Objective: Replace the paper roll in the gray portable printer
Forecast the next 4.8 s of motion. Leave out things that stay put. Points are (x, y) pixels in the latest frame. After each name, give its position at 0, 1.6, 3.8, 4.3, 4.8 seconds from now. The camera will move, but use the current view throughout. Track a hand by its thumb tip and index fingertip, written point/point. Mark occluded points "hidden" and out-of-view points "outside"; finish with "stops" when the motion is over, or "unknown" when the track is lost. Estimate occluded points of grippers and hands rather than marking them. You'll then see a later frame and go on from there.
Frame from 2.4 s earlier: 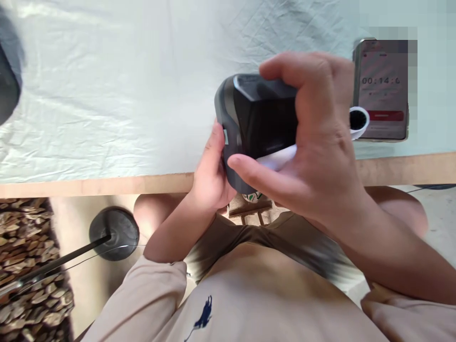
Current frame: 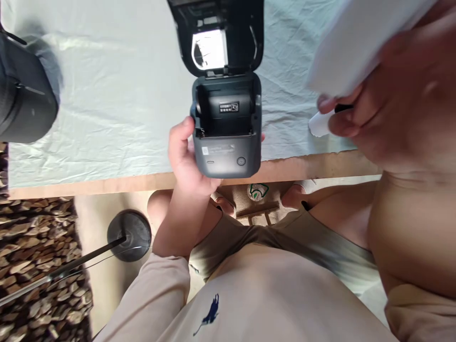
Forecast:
gray portable printer: (227, 128) (216, 121) (247, 139) (245, 135) (242, 141)
white paper roll with wide core: (326, 123) (339, 101) (250, 139) (244, 155) (237, 170)
left hand: (189, 110)/(232, 101) (179, 109)/(220, 89) (251, 158)/(233, 104) unknown

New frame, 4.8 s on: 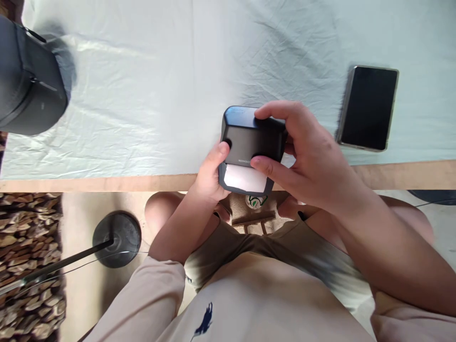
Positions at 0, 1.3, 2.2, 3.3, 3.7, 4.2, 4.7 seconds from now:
gray portable printer: (251, 150) (262, 156) (263, 153) (230, 135) (258, 150) (256, 149) (262, 147)
white paper roll with narrow core: hidden hidden hidden (268, 129) (264, 129) (258, 140) (262, 154)
white paper roll with wide core: (246, 177) (264, 143) (403, 66) (317, 96) stops
left hand: (220, 124)/(249, 139) (244, 125)/(257, 139) (239, 128)/(249, 138) (195, 113)/(215, 125) (237, 127)/(247, 128) (234, 125)/(243, 135) (263, 161)/(248, 123)
right hand: (259, 161)/(248, 121) (298, 121)/(295, 126) (391, 79)/(335, 63) (278, 135)/(259, 121) (287, 128)/(245, 109) (264, 150)/(242, 147) (327, 106)/(307, 64)

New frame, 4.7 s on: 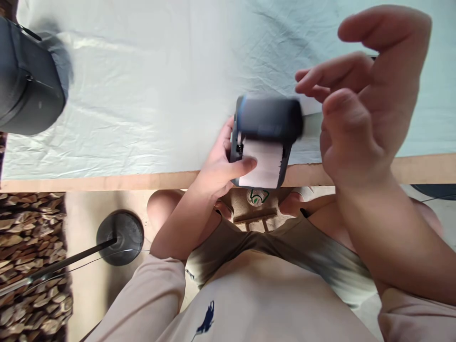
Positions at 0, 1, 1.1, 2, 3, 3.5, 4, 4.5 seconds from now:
gray portable printer: (262, 143) (258, 142) (260, 141) (260, 144) (250, 137) stops
white paper roll with narrow core: (262, 150) (256, 164) (262, 158) (369, 50) (289, 122) stops
white paper roll with wide core: (310, 104) (310, 104) (310, 104) (310, 104) (310, 104) (314, 89) (346, 79) hidden
left hand: (264, 156)/(248, 118) (224, 122)/(239, 119) unknown
right hand: (332, 95)/(310, 50) (265, 148)/(261, 107) (268, 134)/(280, 106) (333, 105)/(330, 62) (286, 136)/(274, 110) (307, 110)/(304, 81) (318, 96)/(316, 73) (318, 94)/(343, 30)

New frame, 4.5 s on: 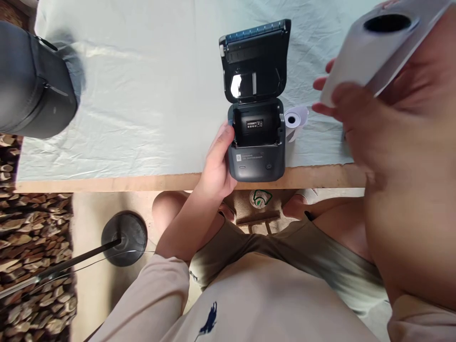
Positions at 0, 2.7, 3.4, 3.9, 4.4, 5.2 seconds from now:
gray portable printer: (256, 141) hidden (269, 150) (263, 151) (263, 145) (264, 145)
white paper roll with wide core: (370, 55) hidden (275, 149) (285, 139) (373, 65) (343, 89)
right hand: (322, 98)/(346, 38) (279, 141)/(283, 108) (282, 151)/(281, 147) (291, 154)/(281, 133) (335, 82)/(353, 61) (304, 132)/(294, 114)

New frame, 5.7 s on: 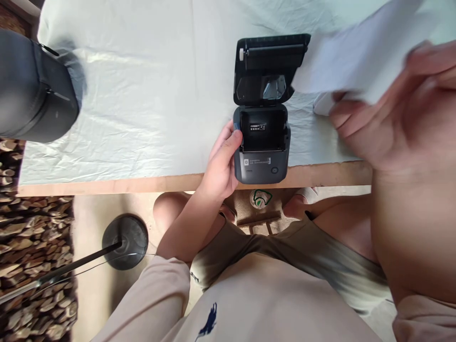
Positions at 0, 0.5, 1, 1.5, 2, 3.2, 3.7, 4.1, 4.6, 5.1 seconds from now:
gray portable printer: (261, 144) (261, 145) (262, 144) (263, 145) (263, 148) (271, 153) (269, 148) stops
white paper roll with narrow core: hidden (386, 61) (341, 77) (297, 109) (268, 130) (271, 133) hidden (266, 137) (254, 135) (263, 134)
left hand: (241, 121)/(249, 123) (242, 117)/(249, 124) (244, 116)/(251, 123) (245, 121)/(251, 123) (250, 127)/(253, 122) (257, 150)/(258, 118) (258, 131)/(254, 117) (256, 130)/(253, 118) (240, 124)/(251, 120) (263, 158)/(239, 108)
right hand: (356, 81)/(354, 73) (355, 75)/(321, 50) (341, 77)/(302, 69) unknown

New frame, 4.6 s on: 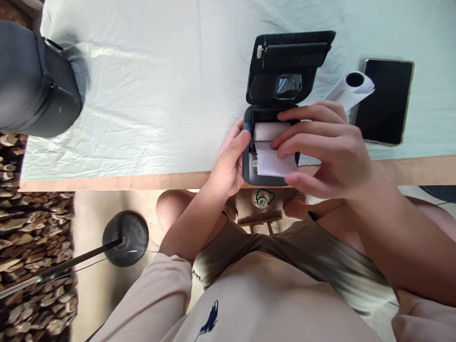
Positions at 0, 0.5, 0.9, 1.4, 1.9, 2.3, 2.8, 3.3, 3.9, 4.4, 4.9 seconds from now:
gray portable printer: (271, 145) (274, 147) (277, 146) (272, 148) (273, 143) (277, 150) (275, 156) (273, 146) stops
white paper roll with narrow core: (271, 132) (274, 131) (276, 172) (269, 175) (278, 157) (286, 141) (279, 148) (308, 135) (353, 114) (325, 125) (326, 127)
left hand: (250, 121)/(259, 118) (272, 157)/(246, 106) (272, 163)/(249, 106) (255, 129)/(253, 110) unknown
right hand: (280, 177)/(283, 159) (321, 134)/(343, 57) (309, 133)/(295, 94) (274, 144)/(275, 114) (281, 152)/(286, 110) (310, 124)/(300, 128) (293, 150)/(287, 148) unknown

